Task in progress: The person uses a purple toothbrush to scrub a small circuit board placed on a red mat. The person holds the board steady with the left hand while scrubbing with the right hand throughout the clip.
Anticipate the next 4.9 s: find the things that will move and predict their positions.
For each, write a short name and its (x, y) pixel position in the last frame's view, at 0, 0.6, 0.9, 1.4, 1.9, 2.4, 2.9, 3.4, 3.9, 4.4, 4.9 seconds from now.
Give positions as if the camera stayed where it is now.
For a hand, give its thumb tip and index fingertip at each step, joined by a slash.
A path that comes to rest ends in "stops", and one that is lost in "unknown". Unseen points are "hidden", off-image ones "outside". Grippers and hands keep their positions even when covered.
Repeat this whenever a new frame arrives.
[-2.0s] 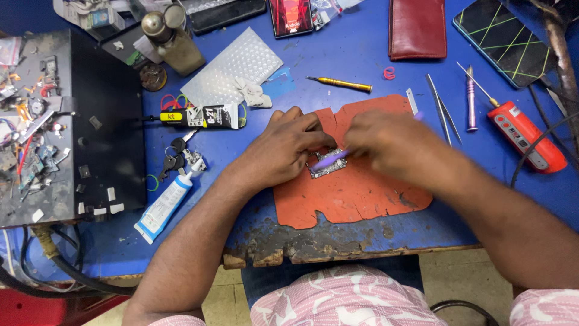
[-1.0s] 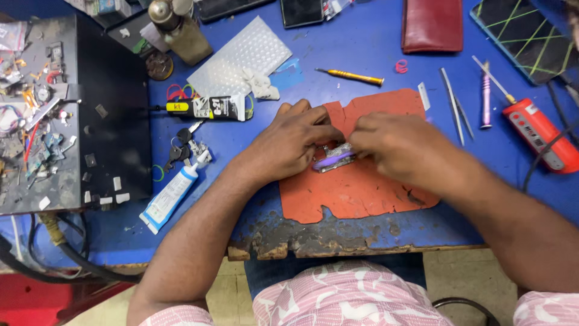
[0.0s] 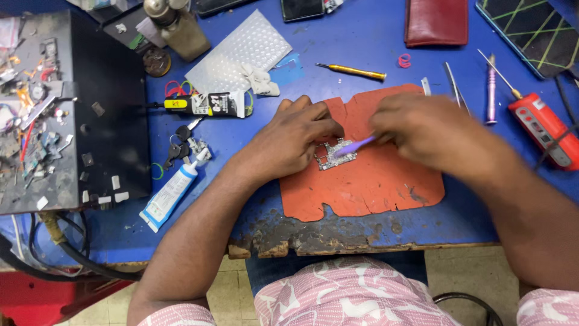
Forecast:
purple toothbrush: (359, 145) (364, 144) (365, 144) (339, 155) (355, 142) (363, 139) (342, 150) (344, 147) (357, 140) (340, 153) (350, 150)
right hand: (394, 142)/(379, 135) (395, 138)/(378, 133) (404, 140)/(381, 130) (382, 160)/(364, 153) (391, 140)/(371, 131) (401, 136)/(378, 126) (386, 156)/(363, 146) (385, 154)/(359, 138) (393, 132)/(370, 126) (383, 153)/(367, 149) (385, 144)/(369, 139)

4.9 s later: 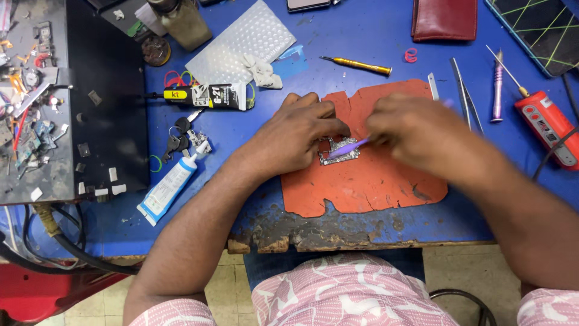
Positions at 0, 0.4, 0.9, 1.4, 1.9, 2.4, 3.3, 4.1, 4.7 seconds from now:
purple toothbrush: (353, 146) (342, 152) (361, 139) (352, 146) (348, 143) (362, 139) (348, 146) (353, 138) (359, 135)
right hand: (389, 140)/(372, 135) (385, 150)/(363, 144) (399, 132)/(384, 126) (388, 142)/(372, 141) (385, 142)/(371, 140) (403, 131)/(387, 130) (382, 145)/(371, 139) (394, 139)/(373, 129) (396, 126)/(384, 125)

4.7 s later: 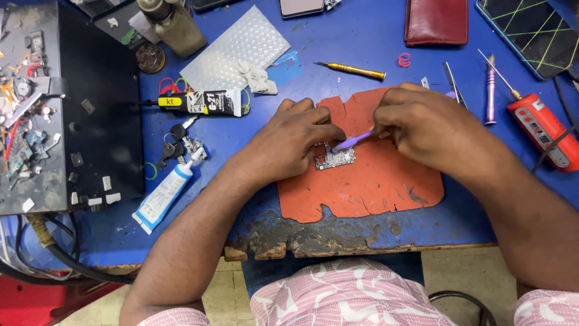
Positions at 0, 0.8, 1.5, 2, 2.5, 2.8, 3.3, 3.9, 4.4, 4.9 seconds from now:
purple toothbrush: (356, 139) (336, 151) (344, 152) (350, 145) (354, 152) (352, 153) (340, 148) (345, 147) (351, 149) (345, 149)
right hand: (393, 131)/(381, 129) (375, 151)/(360, 149) (375, 149)/(364, 146) (384, 144)/(375, 141) (394, 146)/(375, 142) (395, 150)/(373, 144) (379, 151)/(362, 150) (387, 148)/(365, 143) (389, 146)/(372, 142) (385, 147)/(369, 146)

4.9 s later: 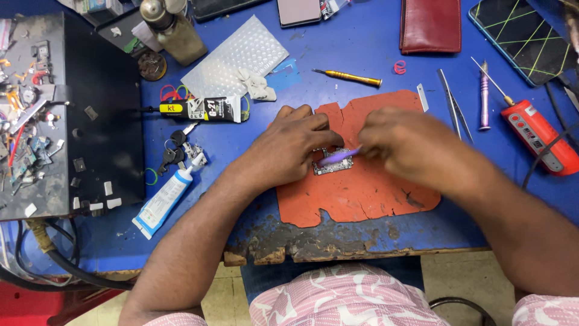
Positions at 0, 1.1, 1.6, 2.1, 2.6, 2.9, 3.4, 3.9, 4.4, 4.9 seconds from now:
purple toothbrush: (344, 155) (354, 150) (337, 152) (347, 147) (353, 150) (351, 155) (338, 161) (359, 151) (339, 164) (348, 152)
right hand: (383, 152)/(367, 151) (398, 146)/(375, 142) (376, 154)/(362, 153) (388, 149)/(369, 143) (391, 144)/(376, 142) (385, 154)/(371, 150) (380, 162)/(357, 155) (393, 145)/(390, 144) (383, 162)/(360, 159) (384, 151)/(370, 146)

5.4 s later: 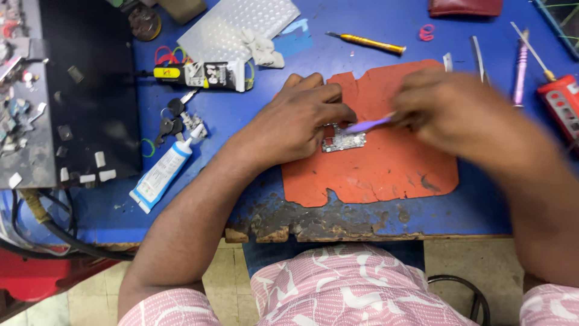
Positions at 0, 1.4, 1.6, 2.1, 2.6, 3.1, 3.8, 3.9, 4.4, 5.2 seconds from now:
purple toothbrush: (373, 124) (377, 125) (365, 137) (345, 143) (374, 136) (344, 147) (360, 132) (373, 125) (352, 129) (360, 126)
right hand: (411, 125)/(396, 116) (418, 128)/(398, 119) (412, 137)/(392, 128) (387, 147)/(372, 141) (420, 127)/(404, 127) (394, 148)/(370, 147) (397, 133)/(384, 128) (408, 122)/(395, 114) (388, 135)/(375, 133) (398, 131)/(379, 123)

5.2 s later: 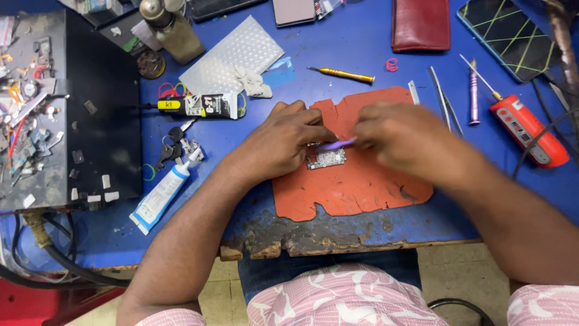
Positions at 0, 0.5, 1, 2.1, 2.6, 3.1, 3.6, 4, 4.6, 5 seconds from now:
purple toothbrush: (340, 144) (337, 147) (331, 148) (337, 148) (332, 147) (348, 146) (329, 152) (344, 148) (338, 152) (349, 145)
right hand: (374, 147)/(356, 141) (367, 152)/(355, 146) (369, 152)/(350, 151) (367, 152)/(356, 147) (365, 151)/(351, 151) (387, 139)/(379, 145) (367, 155)/(348, 153) (384, 147)/(366, 145) (368, 155)/(356, 150) (386, 144)/(366, 143)

